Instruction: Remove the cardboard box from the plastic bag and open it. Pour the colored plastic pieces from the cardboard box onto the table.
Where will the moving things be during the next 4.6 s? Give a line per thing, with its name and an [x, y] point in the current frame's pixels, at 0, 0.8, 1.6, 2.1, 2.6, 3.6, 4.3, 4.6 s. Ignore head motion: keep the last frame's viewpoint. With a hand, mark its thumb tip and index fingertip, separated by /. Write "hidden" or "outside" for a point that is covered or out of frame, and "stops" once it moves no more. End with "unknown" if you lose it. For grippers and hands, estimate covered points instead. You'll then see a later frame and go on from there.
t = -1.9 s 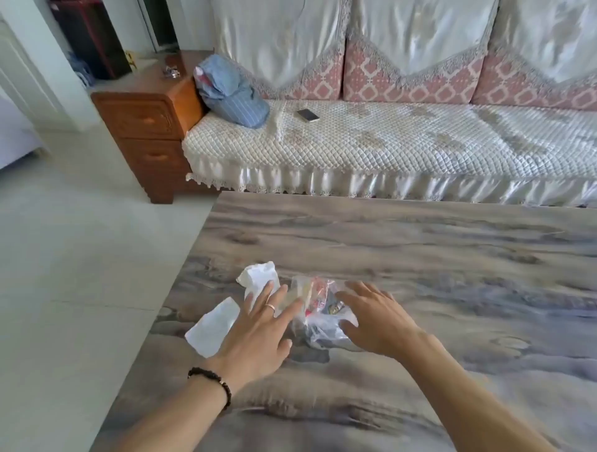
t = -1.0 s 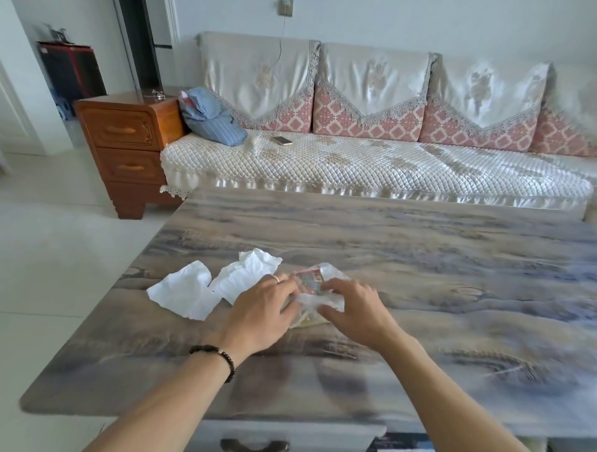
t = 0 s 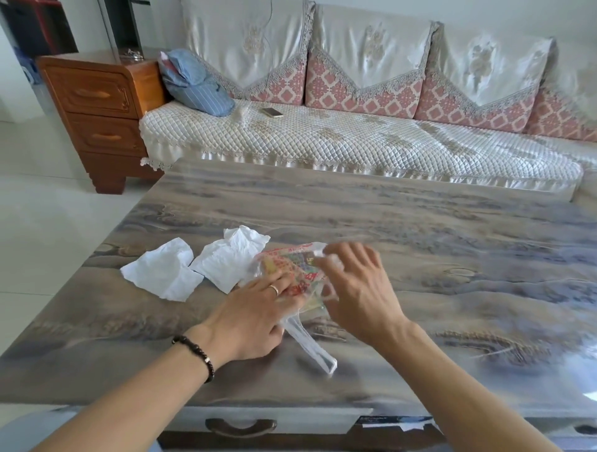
clear plastic bag with red print: [298, 280] [295, 258] [320, 257] [307, 233] [308, 216] [280, 219] stops
yellow cardboard box lid: [297, 275] [293, 247] [323, 256] [343, 251] [344, 279] [336, 264] [350, 244] [338, 238]
plain cardboard box base: hidden hidden [323, 267] [343, 262] [342, 290] [314, 295] [304, 296] [302, 297]
bunch of colored plastic game pieces: hidden hidden hidden hidden hidden [323, 290] [305, 292] [303, 293]
small white paper slip: hidden hidden hidden hidden hidden [298, 284] [285, 283] [284, 282]
left hand: [281, 320]/[310, 287] [294, 287]/[275, 232] [301, 273]/[295, 228] [315, 267]/[300, 235] [303, 240]/[299, 227] [314, 315]/[293, 255] [301, 324]/[290, 255] [303, 327]/[282, 255]
right hand: [328, 289]/[318, 264] [294, 260]/[316, 242] [334, 238]/[331, 247] [355, 237]/[353, 233] [355, 261]/[347, 264] [334, 267]/[333, 265] [372, 247]/[369, 255] [331, 261]/[336, 254]

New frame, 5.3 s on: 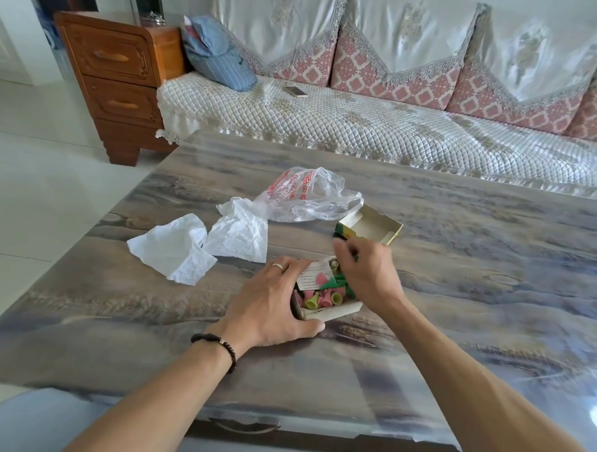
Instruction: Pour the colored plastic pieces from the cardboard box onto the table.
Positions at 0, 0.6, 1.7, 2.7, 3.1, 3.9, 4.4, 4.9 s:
plain cardboard box base: [326, 292] [333, 292] [334, 291] [316, 300] [343, 298] [323, 304] [330, 301] [345, 297]
bunch of colored plastic game pieces: [326, 292] [335, 290] [331, 288] [304, 287] [330, 295] [401, 285] [401, 285] [391, 294]
small white paper slip: [314, 275] [325, 276] [396, 252] [376, 269] stops
left hand: [327, 320]/[314, 255] [334, 330]/[309, 242] [332, 326]/[309, 248] [320, 325]/[301, 246] [341, 335]/[319, 251] [336, 332]/[313, 250] [337, 329]/[312, 250] [339, 335]/[315, 253]
right hand: [339, 240]/[356, 268] [361, 250]/[364, 249] [389, 248]/[401, 272] [304, 272]/[318, 278] [355, 241]/[362, 260] [310, 281]/[316, 275] [327, 272]/[338, 283] [387, 250]/[393, 263]

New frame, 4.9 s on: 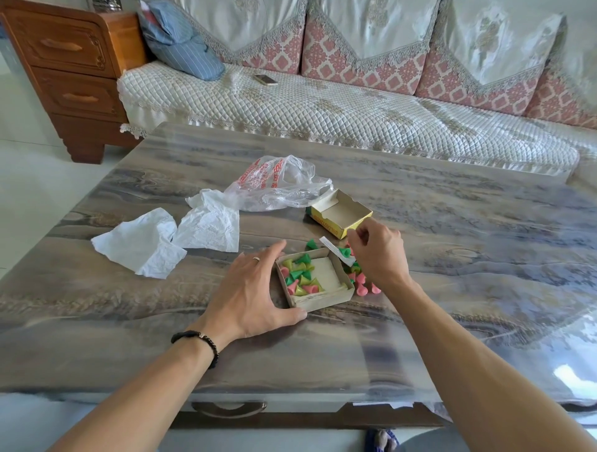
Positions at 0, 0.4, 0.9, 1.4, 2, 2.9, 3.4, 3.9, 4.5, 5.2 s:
plain cardboard box base: [315, 279] [303, 283] [292, 284] [312, 276] [305, 279] [307, 279] [310, 270] [303, 276] [309, 281] [301, 285]
bunch of colored plastic game pieces: [359, 272] [367, 263] [367, 263] [356, 268] [374, 258] [374, 258] [359, 269] [371, 255] stops
white Chinese checkers board sheet: hidden hidden hidden [314, 274] [308, 276] [300, 278] [308, 269] [296, 275] [303, 280] [298, 290]
right hand: [355, 231]/[362, 244] [301, 258]/[305, 255] [283, 263]/[297, 271] [349, 223]/[350, 236] [311, 254]/[308, 253] [301, 264]/[300, 258] [353, 248]/[351, 233] [301, 283]/[305, 279] [324, 287]/[330, 290] [286, 273]/[280, 268]

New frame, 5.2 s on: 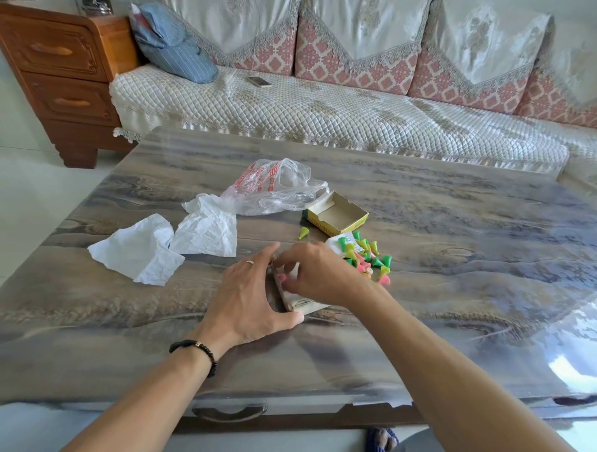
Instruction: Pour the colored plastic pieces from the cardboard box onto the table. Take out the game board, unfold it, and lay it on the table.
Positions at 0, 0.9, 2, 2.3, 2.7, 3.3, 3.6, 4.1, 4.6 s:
plain cardboard box base: [300, 289] [290, 279] [269, 277] stops
white Chinese checkers board sheet: [297, 294] [287, 276] [342, 227] [372, 260] [356, 222] [379, 181] [411, 157] outside outside
left hand: [304, 315]/[278, 240] [281, 313]/[261, 246] [328, 206]/[319, 175] [355, 200]/[329, 217] [313, 163]/[278, 115] [319, 193]/[315, 202] [400, 123]/[310, 0] [531, 53]/[443, 78] [594, 264]/[556, 242]
right hand: [285, 278]/[278, 272] [314, 282]/[304, 284] [358, 152]/[355, 177] [390, 128]/[375, 176] [390, 149]/[383, 177] [451, 115]/[437, 130] [532, 47]/[498, 69] outside outside

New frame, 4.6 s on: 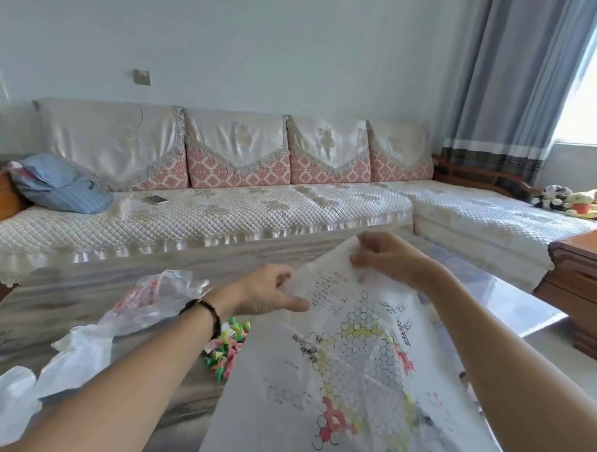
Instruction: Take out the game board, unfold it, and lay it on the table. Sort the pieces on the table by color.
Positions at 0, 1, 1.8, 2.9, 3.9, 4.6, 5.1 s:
white Chinese checkers board sheet: [354, 368] [350, 337] [334, 329] [329, 321] [331, 313] stops
bunch of pink plastic game pieces: hidden hidden hidden [229, 365] [229, 365] [232, 369] [223, 377]
left hand: [315, 306]/[303, 297] [279, 290]/[273, 296] [313, 295]/[306, 282] [342, 342]/[318, 305] [326, 364]/[304, 326] [222, 383]/[234, 349] [216, 386]/[214, 380]
right hand: [352, 261]/[351, 258] [345, 275]/[342, 277] [324, 280]/[322, 271] [331, 294]/[332, 281] [340, 320]/[345, 302] [252, 356]/[248, 356] [231, 377]/[227, 374]

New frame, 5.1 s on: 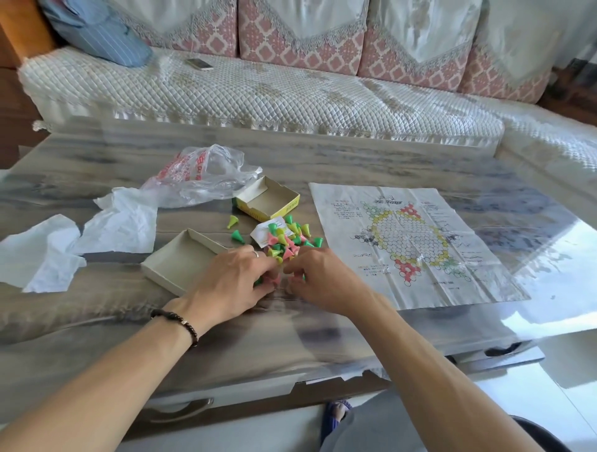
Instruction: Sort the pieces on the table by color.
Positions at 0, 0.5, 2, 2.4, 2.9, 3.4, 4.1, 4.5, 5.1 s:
bunch of pink plastic game pieces: [278, 278] [284, 283] [140, 307] [111, 312] [111, 312] [111, 312] [111, 312] hidden hidden
left hand: [272, 287]/[271, 280] [268, 284]/[271, 281] [129, 326]/[132, 299] [218, 269]/[219, 261] [266, 255]/[268, 251] [277, 232]/[284, 231] [269, 237]/[270, 237] [271, 238]/[276, 239] [263, 227]/[269, 231]
right hand: [290, 281]/[285, 277] [306, 287]/[289, 284] [155, 317]/[149, 291] [255, 273]/[247, 266] [285, 251]/[287, 247] [299, 244]/[300, 239] [288, 246]/[290, 244] [288, 247]/[289, 250] [284, 229]/[284, 234]

